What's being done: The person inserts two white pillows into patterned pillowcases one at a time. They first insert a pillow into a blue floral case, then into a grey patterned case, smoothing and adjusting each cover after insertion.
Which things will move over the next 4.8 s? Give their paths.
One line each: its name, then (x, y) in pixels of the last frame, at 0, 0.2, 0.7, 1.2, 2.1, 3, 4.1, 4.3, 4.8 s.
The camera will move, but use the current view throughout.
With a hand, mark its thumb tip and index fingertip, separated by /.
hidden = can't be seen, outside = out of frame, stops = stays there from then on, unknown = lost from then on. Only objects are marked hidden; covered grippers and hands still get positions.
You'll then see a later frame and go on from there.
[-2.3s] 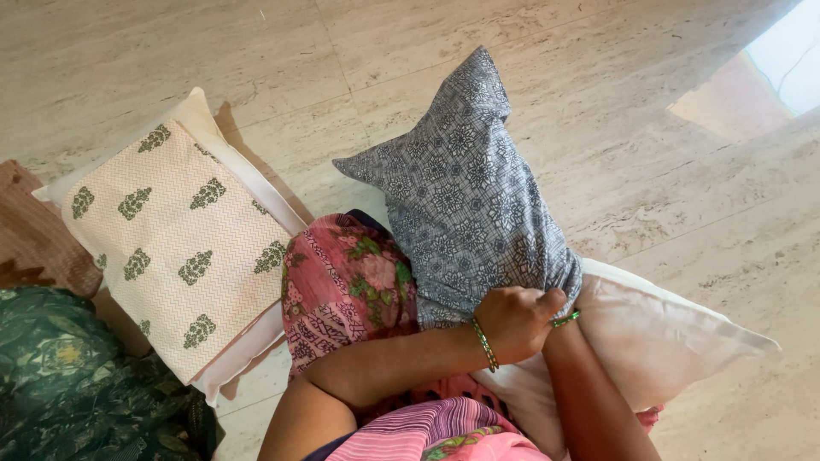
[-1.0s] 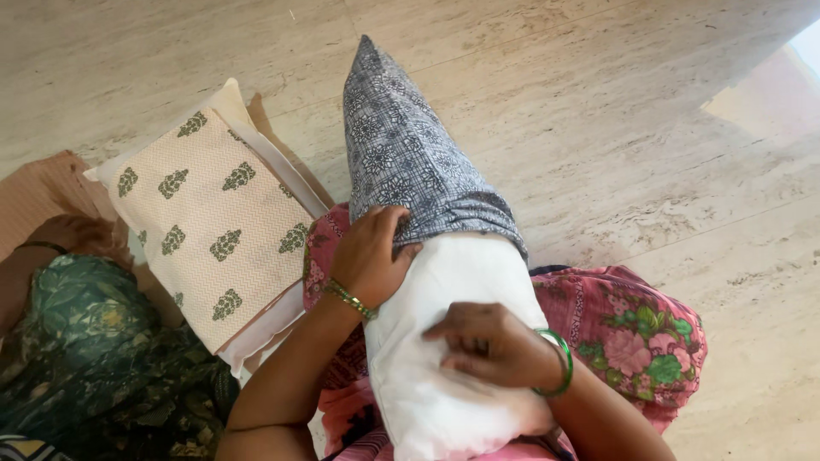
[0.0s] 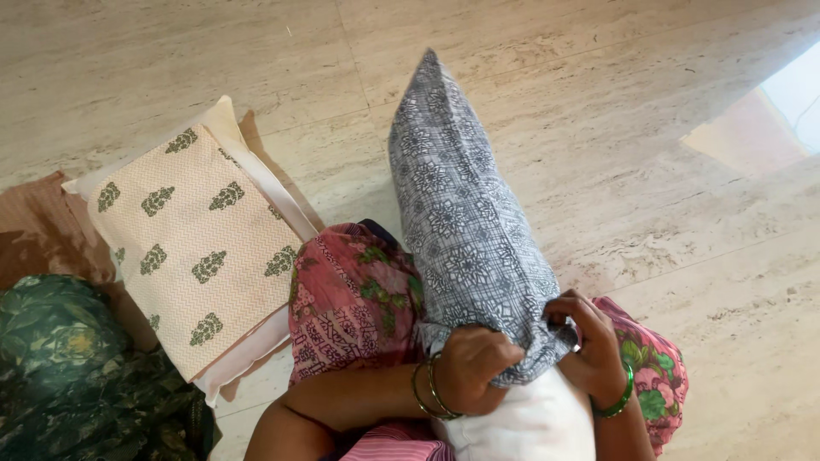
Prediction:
grey patterned pillowcase: (464, 224) (447, 234) (465, 229) (532, 217) (546, 207) (538, 204) (586, 217) (585, 222) (566, 224)
white pillow: (525, 416) (512, 412) (502, 391) (615, 368) (622, 335) (623, 325) (669, 346) (683, 342) (679, 334)
left hand: (505, 366)/(517, 350) (511, 357)/(521, 337) (419, 333)/(426, 295) (596, 332)/(591, 302) (496, 279)/(490, 263) (487, 285)/(482, 268) (501, 321)/(503, 305) (529, 364)/(531, 346) (528, 376)/(533, 364)
right hand: (541, 334)/(546, 307) (554, 331)/(567, 318) (582, 353)/(590, 331) (633, 347)/(666, 326) (556, 322)/(561, 309) (505, 265)/(513, 255) (597, 233)/(605, 214) (601, 234)/(604, 211) (586, 256)/(576, 233)

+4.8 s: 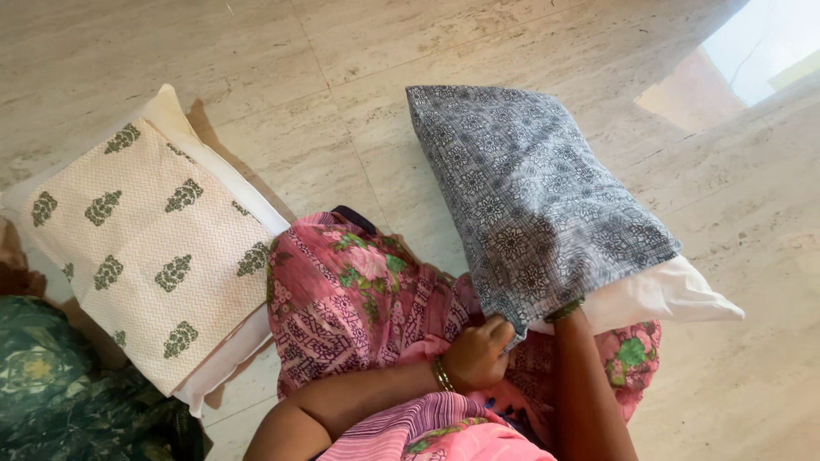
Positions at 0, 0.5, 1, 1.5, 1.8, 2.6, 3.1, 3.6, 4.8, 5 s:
grey patterned pillowcase: (528, 199) (532, 212) (534, 216) (468, 199) (464, 196) (450, 182) (445, 197) (445, 206) (477, 192) (487, 189)
white pillow: (641, 295) (599, 316) (578, 350) (517, 339) (504, 343) (462, 329) (427, 368) (445, 378) (495, 317) (416, 278)
left hand: (504, 351)/(508, 338) (494, 365)/(503, 355) (503, 335)/(487, 299) (435, 274)/(436, 249) (440, 291)/(418, 232) (433, 299)/(432, 243) (405, 299)/(400, 259) (411, 332)/(409, 307) (424, 262)/(415, 242) (416, 248)/(403, 230)
right hand: (551, 229)/(539, 207) (704, 257)/(688, 231) (643, 314)/(649, 300) (458, 365)/(446, 358) (442, 363)/(434, 350) (507, 288)/(508, 263) (486, 356)/(478, 338) (517, 338)/(519, 323) (389, 281)/(391, 273) (433, 252)/(427, 247)

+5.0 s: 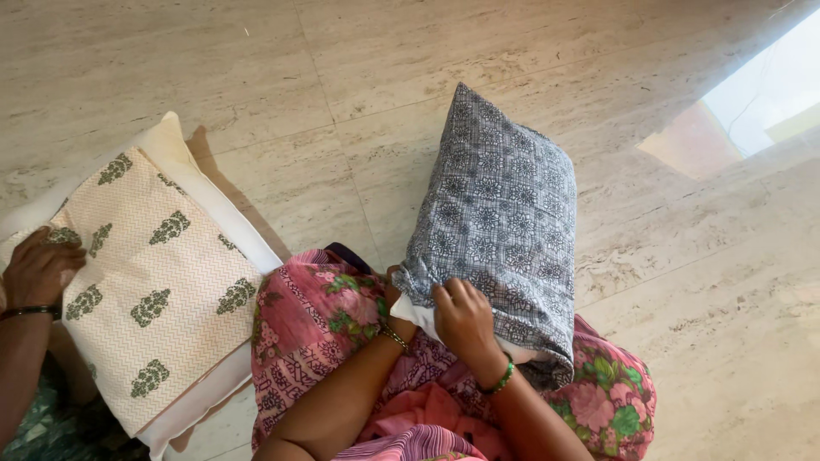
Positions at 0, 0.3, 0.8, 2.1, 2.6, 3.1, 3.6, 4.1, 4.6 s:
grey patterned pillowcase: (497, 230) (494, 199) (473, 255) (476, 222) (489, 218) (488, 226) (479, 220) (488, 228) (496, 230)
white pillow: (420, 315) (467, 317) hidden hidden hidden hidden (621, 211) (641, 220) (644, 233)
left hand: (422, 283)/(410, 263) (404, 278)/(404, 243) (368, 339)/(376, 334) (457, 217)/(424, 191) (442, 212)/(424, 191) (354, 207)/(350, 210) (355, 211)/(330, 213) (346, 233)/(334, 227) (359, 210)/(342, 190)
right hand: (440, 292)/(434, 287) (527, 301)/(526, 279) (446, 392)/(445, 386) (532, 213)/(563, 220) (563, 167)/(556, 194) (470, 282)/(473, 281) (551, 251)/(558, 253) (631, 275)/(637, 267) (643, 240)/(657, 250)

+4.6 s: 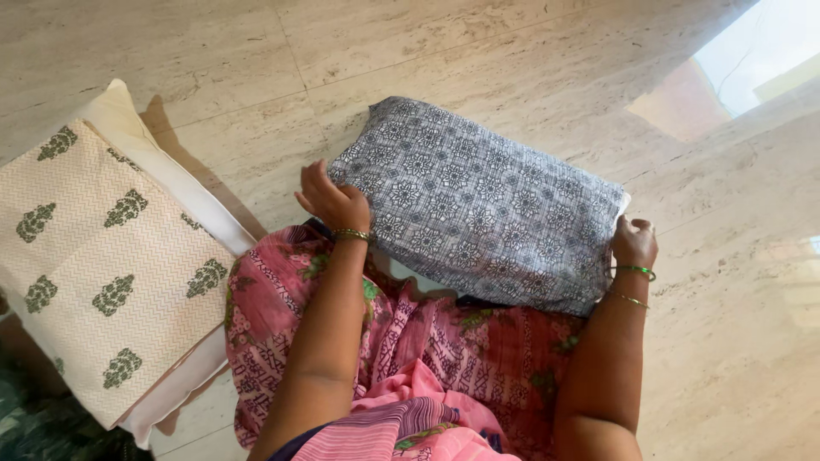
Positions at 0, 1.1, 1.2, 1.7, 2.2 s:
grey patterned pillowcase: (479, 205) (514, 208) (502, 211) stops
white pillow: (623, 204) (710, 258) (672, 255) (647, 187) (645, 187)
left hand: (341, 186)/(322, 165) (387, 183)/(365, 190) (395, 187)/(367, 196) (381, 187)/(360, 200) (376, 189)/(361, 203)
right hand: (622, 213)/(636, 222) (715, 290)/(726, 300) (675, 277)/(675, 284) (619, 261)/(613, 263) (636, 280)/(641, 289)

